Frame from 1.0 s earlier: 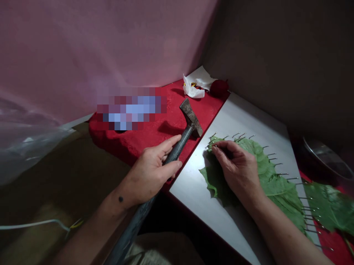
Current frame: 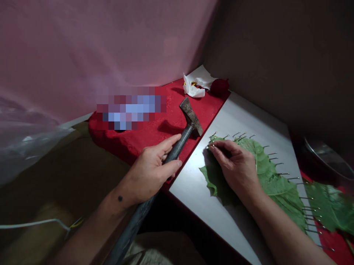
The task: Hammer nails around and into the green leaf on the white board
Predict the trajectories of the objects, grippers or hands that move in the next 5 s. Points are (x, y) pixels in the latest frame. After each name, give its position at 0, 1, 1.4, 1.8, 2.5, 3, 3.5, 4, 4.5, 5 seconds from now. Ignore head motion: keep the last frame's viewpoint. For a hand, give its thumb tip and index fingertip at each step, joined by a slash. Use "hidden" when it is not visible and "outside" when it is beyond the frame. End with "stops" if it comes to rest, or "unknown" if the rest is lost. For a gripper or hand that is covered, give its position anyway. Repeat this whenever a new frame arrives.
hammer with dark handle: (171, 157) (169, 160) (169, 160) (169, 172) (191, 183) (202, 180) (211, 177) (204, 179) (214, 180) (209, 175)
left hand: (183, 160)/(185, 135) (179, 163)/(186, 136) (180, 163)/(184, 135) (178, 178)/(187, 143) (194, 185)/(226, 151) (206, 186)/(232, 152) (218, 191)/(235, 151) (212, 185)/(219, 150) (218, 195)/(220, 150) (218, 192)/(220, 150)

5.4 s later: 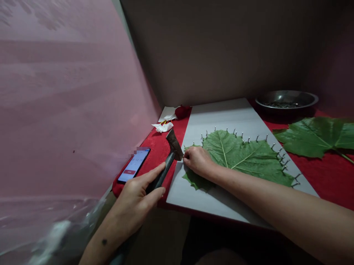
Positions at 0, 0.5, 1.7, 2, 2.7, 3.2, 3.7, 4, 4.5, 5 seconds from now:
hammer with dark handle: (160, 178) (156, 187) (154, 185) (160, 181) (157, 174) (162, 180) (163, 178) (146, 171) (154, 173) (167, 161)
left hand: (168, 182)/(167, 161) (160, 195)/(162, 170) (156, 191)/(158, 167) (163, 188)/(167, 163) (161, 184)/(161, 158) (164, 184)/(165, 160) (168, 183)/(167, 161) (157, 182)/(153, 154) (156, 174)/(158, 156) (175, 156)/(171, 149)
right hand: (187, 157)/(184, 160) (190, 159)/(184, 156) (185, 167)/(181, 167) (184, 168)/(183, 166) (185, 170)/(184, 167) (184, 172)/(184, 167) (184, 173)/(184, 167) (184, 174)/(186, 169) (184, 173)/(184, 169) (186, 171)/(183, 167)

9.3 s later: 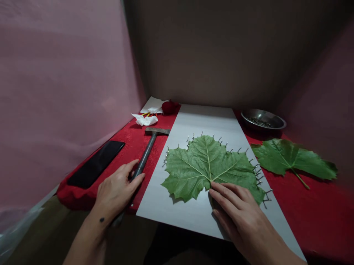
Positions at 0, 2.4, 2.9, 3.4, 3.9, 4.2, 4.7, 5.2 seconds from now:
small metal nail: hidden hidden hidden (258, 104) (206, 158) (172, 164) (163, 167) (168, 166)

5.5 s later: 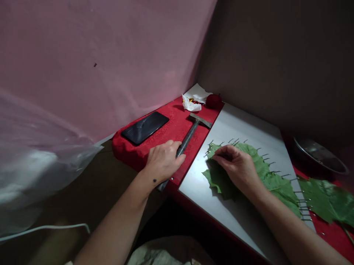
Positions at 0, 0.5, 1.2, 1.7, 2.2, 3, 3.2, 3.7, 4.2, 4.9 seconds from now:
hammer with dark handle: (184, 144) (184, 144) (184, 144) (184, 144) (184, 144) (180, 144) (181, 142) (193, 116) (183, 130) (172, 182)
left hand: (183, 153)/(182, 145) (183, 153)/(182, 145) (182, 153)/(182, 145) (183, 153)/(182, 145) (183, 153)/(182, 145) (180, 151)/(182, 151) (184, 147)/(185, 146) (198, 148)/(199, 120) (202, 150)/(206, 143) (184, 206)/(181, 158)
right hand: (213, 156)/(216, 157) (214, 156)/(213, 156) (212, 156)/(212, 156) (211, 157)/(212, 156) (211, 156)/(212, 155) (212, 157)/(211, 156) (212, 157)/(211, 156) (211, 158)/(211, 149) (212, 157)/(213, 145) (212, 158)/(217, 134)

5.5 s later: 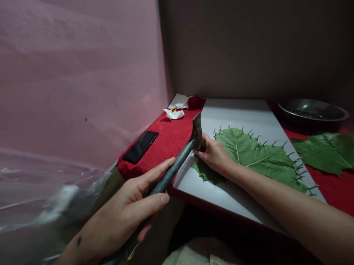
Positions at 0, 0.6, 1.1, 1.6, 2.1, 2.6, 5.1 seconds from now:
right hand: (198, 152)/(191, 138) (198, 151)/(192, 140) (199, 153)/(192, 131) (199, 153)/(192, 132) (198, 152)/(192, 133) (198, 152)/(194, 133) (200, 151)/(195, 134)

